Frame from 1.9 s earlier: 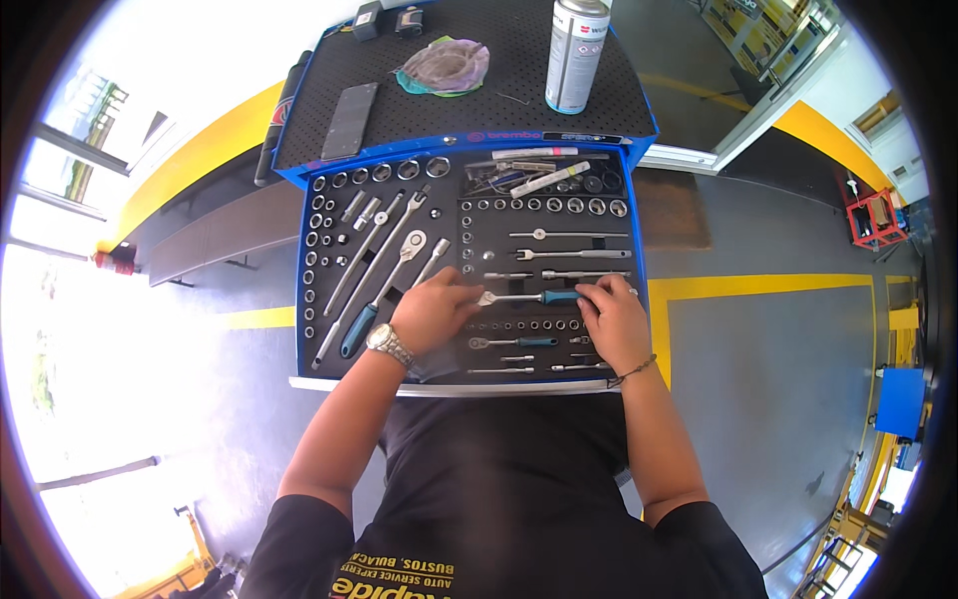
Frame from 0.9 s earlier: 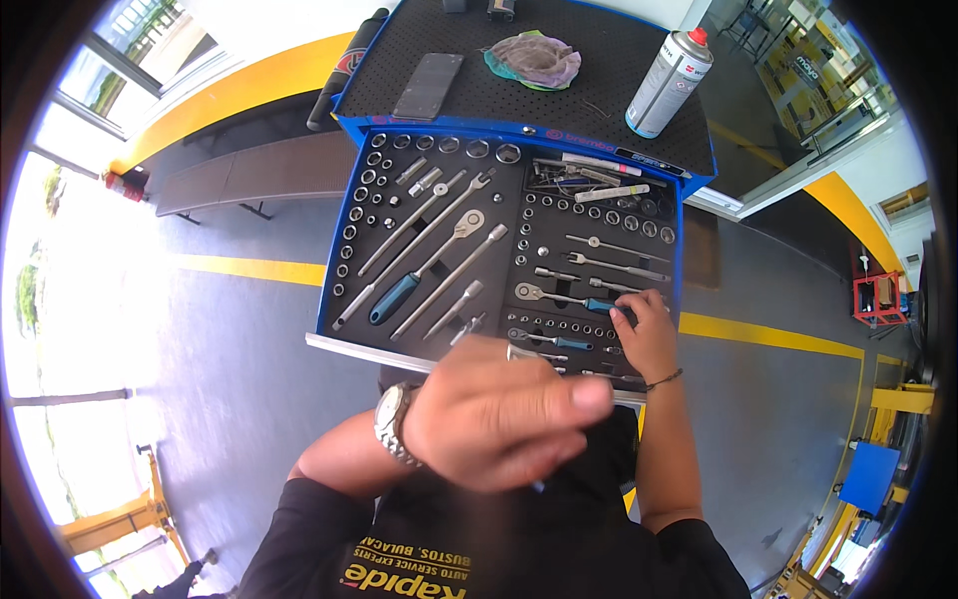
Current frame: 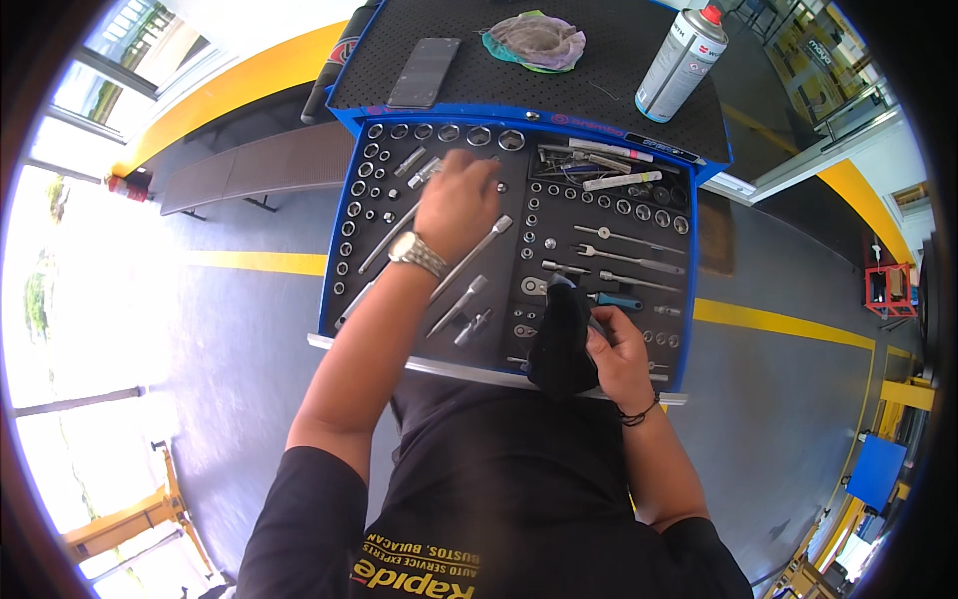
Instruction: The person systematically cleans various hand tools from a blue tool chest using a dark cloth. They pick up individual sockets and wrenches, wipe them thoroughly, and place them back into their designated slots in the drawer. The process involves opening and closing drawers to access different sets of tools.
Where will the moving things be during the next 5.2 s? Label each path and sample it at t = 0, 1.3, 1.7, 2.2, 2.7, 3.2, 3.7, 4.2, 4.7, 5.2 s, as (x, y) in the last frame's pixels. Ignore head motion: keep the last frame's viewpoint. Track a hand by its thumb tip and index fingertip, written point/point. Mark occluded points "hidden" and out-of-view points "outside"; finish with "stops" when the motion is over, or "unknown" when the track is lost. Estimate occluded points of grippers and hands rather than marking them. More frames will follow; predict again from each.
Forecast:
dark cloth with blue-grey side: (563, 338) (589, 363) (588, 365) (578, 404) (646, 427) (649, 412) (639, 435) (643, 450) (648, 449) (638, 414)
wide chrome deep socket: (424, 174) (560, 335) (581, 333) (622, 406) (623, 443) (661, 509) (629, 497) (604, 486) (612, 461) (665, 462)
left hand: (491, 184)/(494, 166) (551, 361)/(562, 341) (553, 331)/(564, 297) (574, 452)/(564, 372) (590, 467)/(605, 418) (624, 505)/(650, 491) (602, 506)/(617, 478) (581, 495)/(541, 501) (585, 479)/(582, 466) (612, 486)/(614, 488)
right hand: (587, 330)/(582, 317) (608, 356)/(591, 310) (585, 346)/(569, 323) (572, 421)/(590, 385) (607, 414)/(640, 386) (614, 431)/(651, 428) (592, 428)/(625, 405) (594, 432)/(620, 393) (594, 447)/(626, 383) (598, 469)/(620, 392)

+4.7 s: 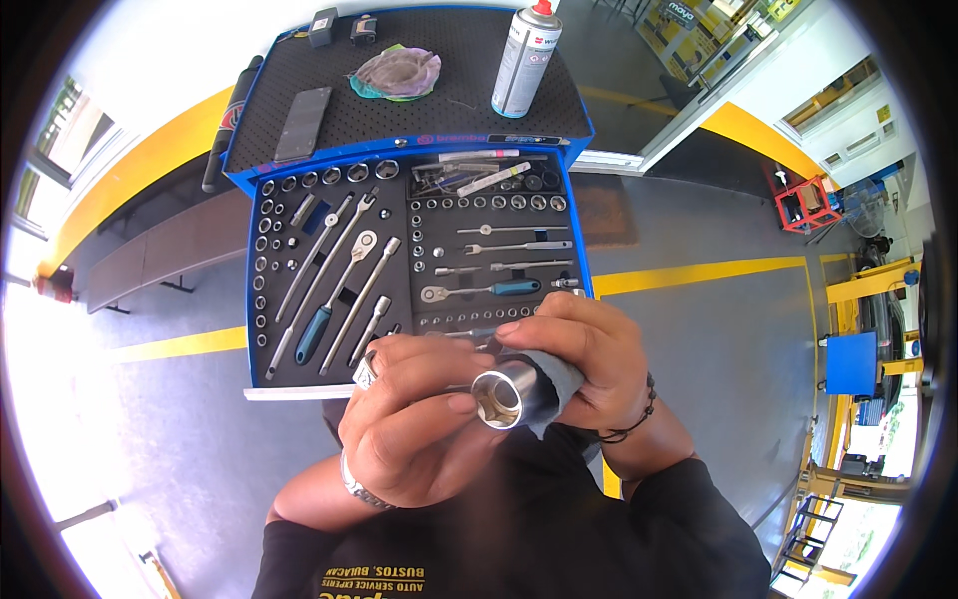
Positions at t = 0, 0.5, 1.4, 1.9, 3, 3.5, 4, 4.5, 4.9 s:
dark cloth with blue-grey side: (554, 386) (530, 357) (559, 374) (566, 379) (609, 421) (622, 475) (625, 466) (570, 360) (536, 364)
wide chrome deep socket: (506, 394) (556, 382) (563, 403) (536, 396) (502, 397) (489, 436) (497, 433) (503, 402) (538, 429)
left hand: (497, 425)/(470, 398) (528, 427)/(513, 414) (538, 418)/(572, 416) (556, 417)/(545, 384) (412, 342)/(450, 352) (396, 390)/(444, 382) (416, 388)/(459, 384) (500, 446)/(446, 398) (543, 454)/(505, 417)
right hand: (507, 404)/(502, 328) (517, 421)/(500, 338) (532, 414)/(509, 352) (520, 390)/(521, 327) (540, 471)/(568, 364) (553, 514)/(572, 431) (557, 509)/(575, 428) (588, 387)/(535, 308) (564, 379)/(489, 349)

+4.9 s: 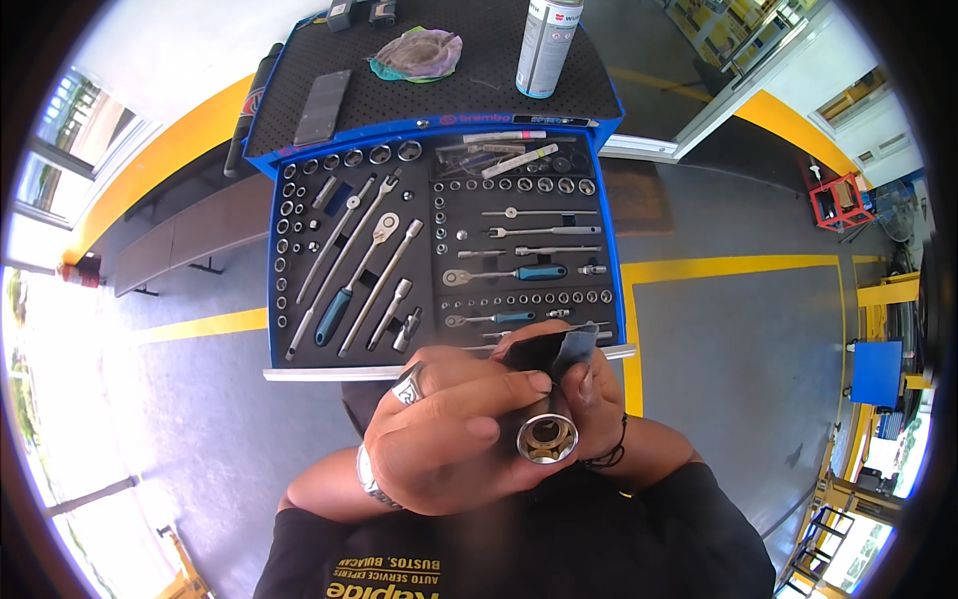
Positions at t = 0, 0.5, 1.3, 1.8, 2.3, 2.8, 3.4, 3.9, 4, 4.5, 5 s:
dark cloth with blue-grey side: (551, 356) (588, 372) (603, 332) (492, 357) (507, 327) (530, 328) (507, 327) (500, 333) (500, 333) (497, 335) (509, 344)
wide chrome deep socket: (546, 427) (553, 442) (538, 350) (450, 339) (447, 279) (341, 190) (343, 194) stops
slim chrome deep socket: (325, 193) (325, 193) (325, 193) (325, 193) (325, 193) (325, 193) hidden hidden hidden (324, 189) (434, 310)
left hand: (553, 453)/(500, 417) (552, 475)/(490, 412) (532, 385)/(506, 316) (475, 340)/(455, 314) (460, 291)/(451, 273) (333, 202)/(334, 199) (339, 207)/(342, 185) (329, 207)/(334, 179) (328, 206)/(332, 176) (325, 194)/(327, 184) (397, 333)/(356, 282)
right hand: (580, 374)/(504, 338) (607, 412)/(544, 344) (686, 384)/(598, 287) (482, 382)/(476, 340) (523, 301)/(505, 274) (538, 308)/(533, 287) (511, 314)/(507, 294) (507, 313)/(501, 296) (505, 315)/(500, 295) (501, 325)/(496, 303) (518, 326)/(496, 307)

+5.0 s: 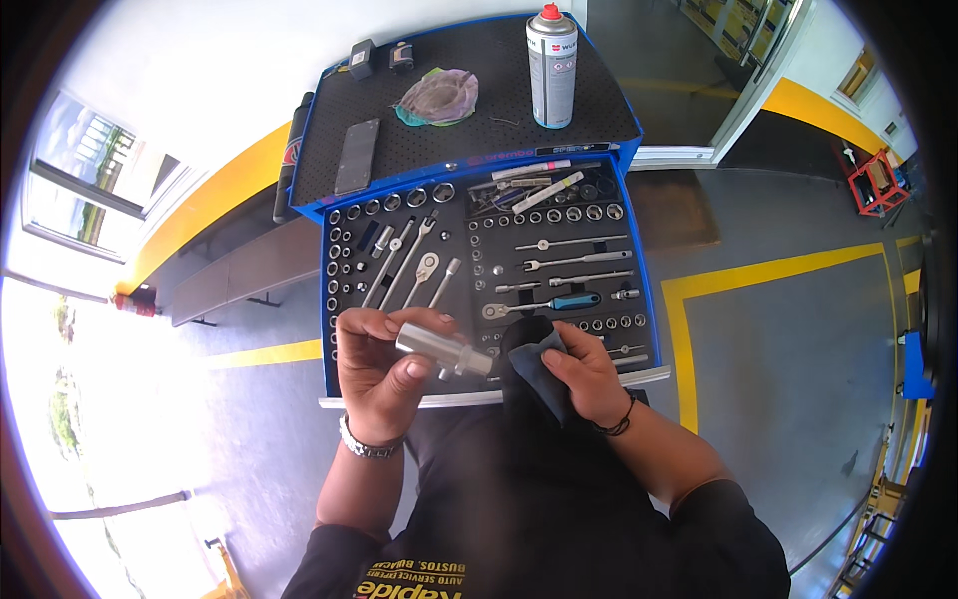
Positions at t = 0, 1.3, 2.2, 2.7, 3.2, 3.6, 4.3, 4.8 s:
dark cloth with blue-grey side: (536, 371) (540, 439) (703, 507) (712, 522) (732, 486) (718, 286) (711, 285) (702, 380)
slim chrome deep socket: (443, 350) (462, 368) (657, 454) (666, 462) (658, 441) (545, 476) (663, 448) (644, 400)
left hand: (420, 368)/(386, 325) (392, 336)/(462, 330) (652, 285)/(725, 351) (678, 310)/(741, 354) (636, 333)/(706, 298) (630, 416)/(534, 350) (667, 427)/(681, 465) (640, 394)/(625, 375)
right hand: (544, 355)/(524, 337) (598, 435)/(518, 380) (615, 447)/(691, 425) (630, 464)/(707, 441) (649, 453)/(727, 376) (778, 290)/(725, 227) (776, 271)/(732, 213) (783, 351)/(709, 277)

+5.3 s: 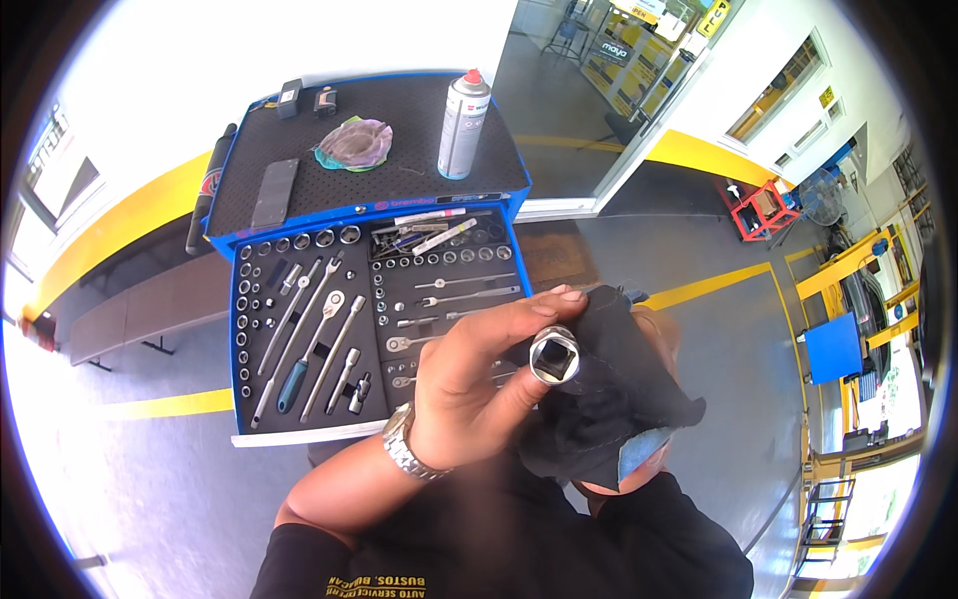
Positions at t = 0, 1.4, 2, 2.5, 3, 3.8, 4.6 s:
dark cloth with blue-grey side: (614, 392) (619, 414) (588, 443) (609, 413) (472, 366) (423, 389) (451, 367)
slim chrome deep socket: (555, 355) (576, 371) (537, 404) (564, 375) (444, 362) (396, 357) (283, 269)
left hand: (557, 373)/(548, 317) (587, 392)/(557, 338) (576, 424)/(535, 358) (573, 389)/(550, 335) (465, 380)/(475, 381) (390, 369)/(391, 357) (272, 283)/(269, 275)
right hand: (637, 472)/(612, 316) (604, 465)/(650, 349) (588, 463)/(620, 341) (608, 443)/(626, 310) (486, 348)/(472, 333) (417, 355)/(421, 374) (448, 342)/(438, 348)

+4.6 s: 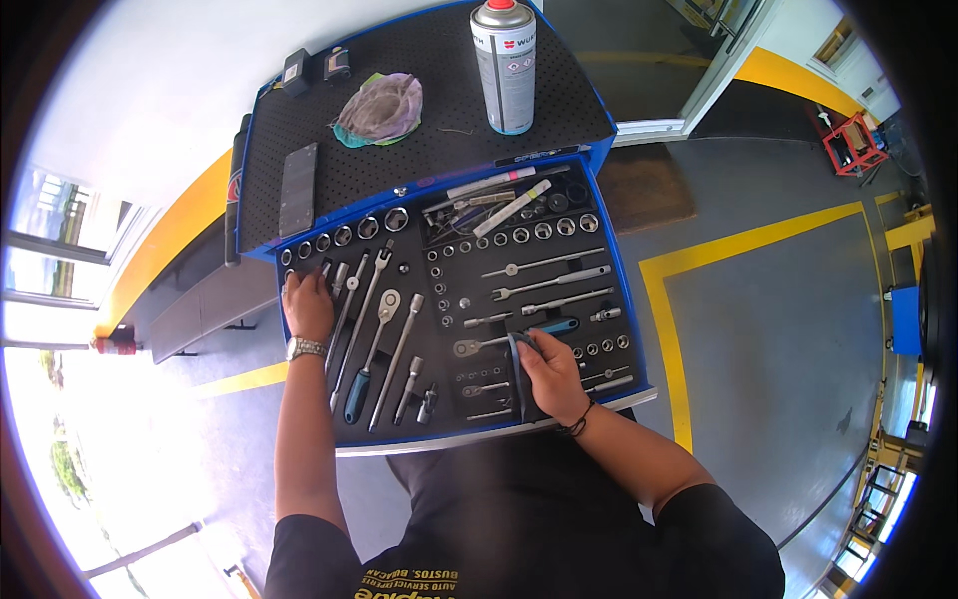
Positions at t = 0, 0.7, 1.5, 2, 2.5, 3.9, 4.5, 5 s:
dark cloth with blue-grey side: (524, 374) (529, 375) (629, 364) (625, 364) (621, 364) (623, 359) (622, 359) (634, 363)
left hand: (321, 280)/(317, 272) (317, 288)/(315, 283) (448, 288)/(446, 276) (584, 277)/(568, 282) (570, 258)/(562, 259) (558, 330)/(561, 322) (438, 234)/(436, 221) (461, 299)/(460, 287)
right hand: (520, 346)/(509, 350) (533, 337)/(518, 346) (646, 331)/(632, 333) (632, 340)/(624, 338) (627, 341)/(620, 338) (631, 331)/(619, 331) (629, 334)/(616, 333) (655, 336)/(635, 335)

